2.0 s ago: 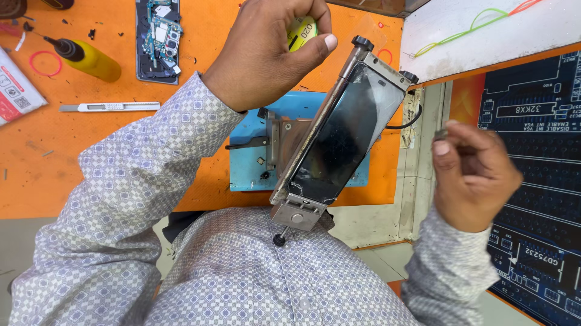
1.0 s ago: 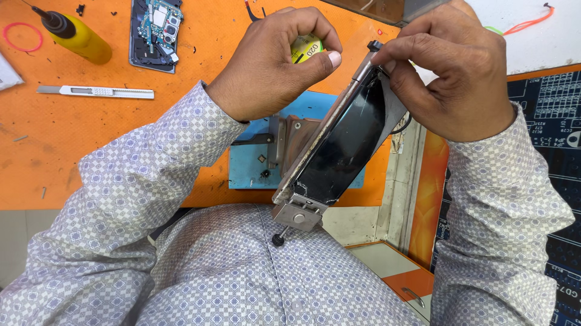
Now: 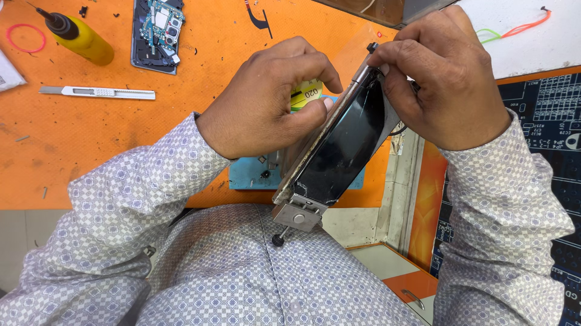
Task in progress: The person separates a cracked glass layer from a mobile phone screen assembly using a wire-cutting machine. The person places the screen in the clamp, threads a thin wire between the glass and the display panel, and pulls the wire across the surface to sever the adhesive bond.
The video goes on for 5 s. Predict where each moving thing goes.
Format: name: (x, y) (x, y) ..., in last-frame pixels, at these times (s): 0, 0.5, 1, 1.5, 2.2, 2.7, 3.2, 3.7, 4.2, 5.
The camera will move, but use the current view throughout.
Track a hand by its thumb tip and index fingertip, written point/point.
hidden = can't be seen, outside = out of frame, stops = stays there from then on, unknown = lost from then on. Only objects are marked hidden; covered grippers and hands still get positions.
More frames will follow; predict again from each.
yellow-green spool of cutting wire: (306, 93) (309, 100) (307, 103) (305, 101) (294, 99) (288, 102) (283, 101) (278, 106) (275, 103) (274, 109)
left hand: (324, 106)/(330, 90) (326, 114)/(333, 96) (325, 118)/(331, 98) (327, 111)/(325, 91) (323, 105)/(317, 91) (309, 100)/(311, 90) (299, 97)/(305, 85) (292, 99)/(297, 90) (289, 95)/(293, 88) (286, 102)/(292, 91)
right hand: (392, 67)/(387, 60) (394, 66)/(386, 60) (393, 64)/(386, 61) (450, 94)/(455, 86) (381, 142)/(378, 137) (453, 131)/(440, 117) (492, 114)/(479, 127) (376, 141)/(376, 139) (395, 144)/(384, 130) (461, 114)/(456, 119)

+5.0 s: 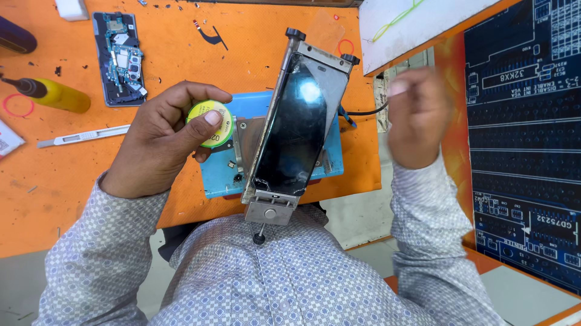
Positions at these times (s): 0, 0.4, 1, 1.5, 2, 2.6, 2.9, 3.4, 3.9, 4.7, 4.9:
yellow-green spool of cutting wire: (210, 124) (212, 126) (216, 134) (219, 140) (230, 149) (234, 155) (240, 157) (239, 158) (237, 161) (238, 177) (241, 182)
left hand: (215, 116)/(226, 103) (215, 116)/(229, 106) (219, 124)/(236, 112) (217, 127)/(239, 116) (230, 137)/(251, 119) (235, 148)/(254, 121) (237, 150)/(257, 125) (235, 149)/(255, 125) (231, 154)/(249, 132) (226, 170)/(243, 148) (231, 175)/(250, 156)
right hand: (403, 84)/(399, 90) (346, 96)/(364, 98) (366, 69)/(386, 84) (378, 76)/(399, 95) (396, 79)/(412, 92) (413, 85)/(429, 94) (426, 92)/(440, 97) (486, 55)/(459, 90) (487, 41)/(448, 69) (342, 64)/(360, 57) (340, 50)/(367, 52)

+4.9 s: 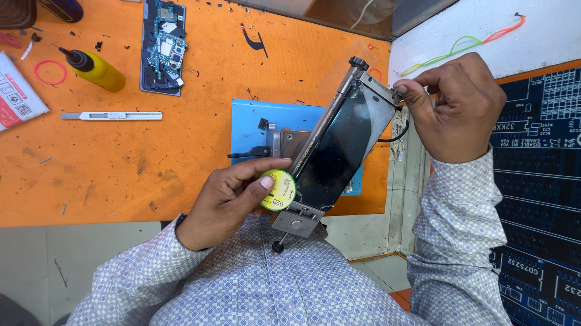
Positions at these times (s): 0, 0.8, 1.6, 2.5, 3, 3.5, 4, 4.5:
yellow-green spool of cutting wire: (276, 189) (276, 196) (272, 197) stops
left hand: (268, 181)/(286, 165) (272, 184)/(289, 171) (271, 185)/(289, 174) (270, 186)/(289, 176) (271, 188)/(290, 177) (271, 187)/(289, 174) stops
right hand: (397, 83)/(422, 89) (381, 78)/(413, 74) (377, 77)/(410, 74) (398, 92)/(436, 109) (408, 94)/(440, 112) (417, 101)/(441, 118) (426, 108)/(449, 127) (435, 97)/(461, 118)

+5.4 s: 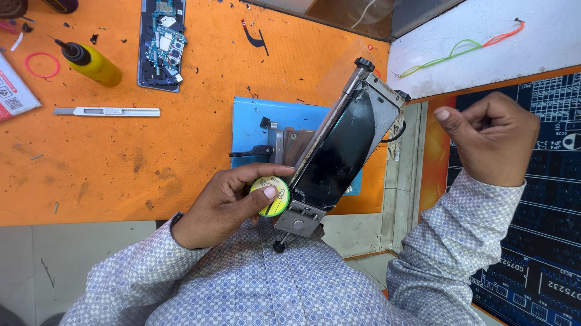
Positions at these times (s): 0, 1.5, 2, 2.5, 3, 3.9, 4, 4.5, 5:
right hand: (442, 115)/(461, 133) (474, 116)/(491, 126) (473, 125)/(489, 148) (483, 124)/(501, 143) (510, 108)/(505, 130) (409, 92)/(434, 106) (411, 91)/(437, 107) (425, 104)/(443, 118) (438, 109)/(454, 125)

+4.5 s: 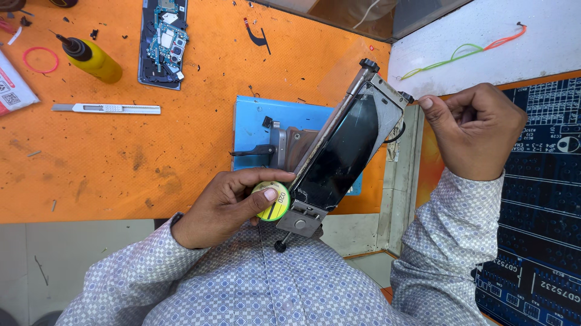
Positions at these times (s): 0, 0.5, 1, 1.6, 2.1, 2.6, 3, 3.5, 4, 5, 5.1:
left hand: (275, 193)/(293, 179) (275, 193)/(291, 181) (273, 192)/(289, 182) (269, 192)/(284, 180) (270, 197)/(285, 187) stops
right hand: (427, 103)/(444, 117) (439, 109)/(454, 125) (445, 118)/(460, 132) (448, 118)/(464, 135) (460, 111)/(479, 128) (469, 116)/(488, 131) (475, 115)/(492, 132) (488, 123)/(505, 134) (497, 118)/(514, 131) (508, 130)/(524, 143) (508, 134)/(523, 146)

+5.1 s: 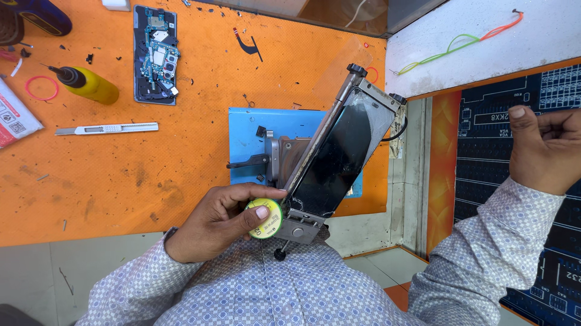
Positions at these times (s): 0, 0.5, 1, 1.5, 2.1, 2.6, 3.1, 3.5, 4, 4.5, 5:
yellow-green spool of cutting wire: (262, 218) (263, 218) (261, 218) (261, 216) (254, 216) (250, 216) stops
left hand: (266, 211)/(282, 198) (267, 212)/(283, 197) (265, 211)/(282, 198) (263, 206)/(279, 196) (256, 208)/(271, 195) (251, 209)/(267, 196) (252, 210)/(269, 198) stops
right hand: (513, 123)/(530, 135) (523, 131)/(536, 140) (525, 134)/(539, 144) (556, 130)/(533, 143) (427, 125)/(437, 134) (430, 86)/(454, 94) (433, 83)/(459, 98) (446, 86)/(468, 98) (461, 100)/(479, 104) (476, 108)/(495, 112) (489, 113)/(508, 123)

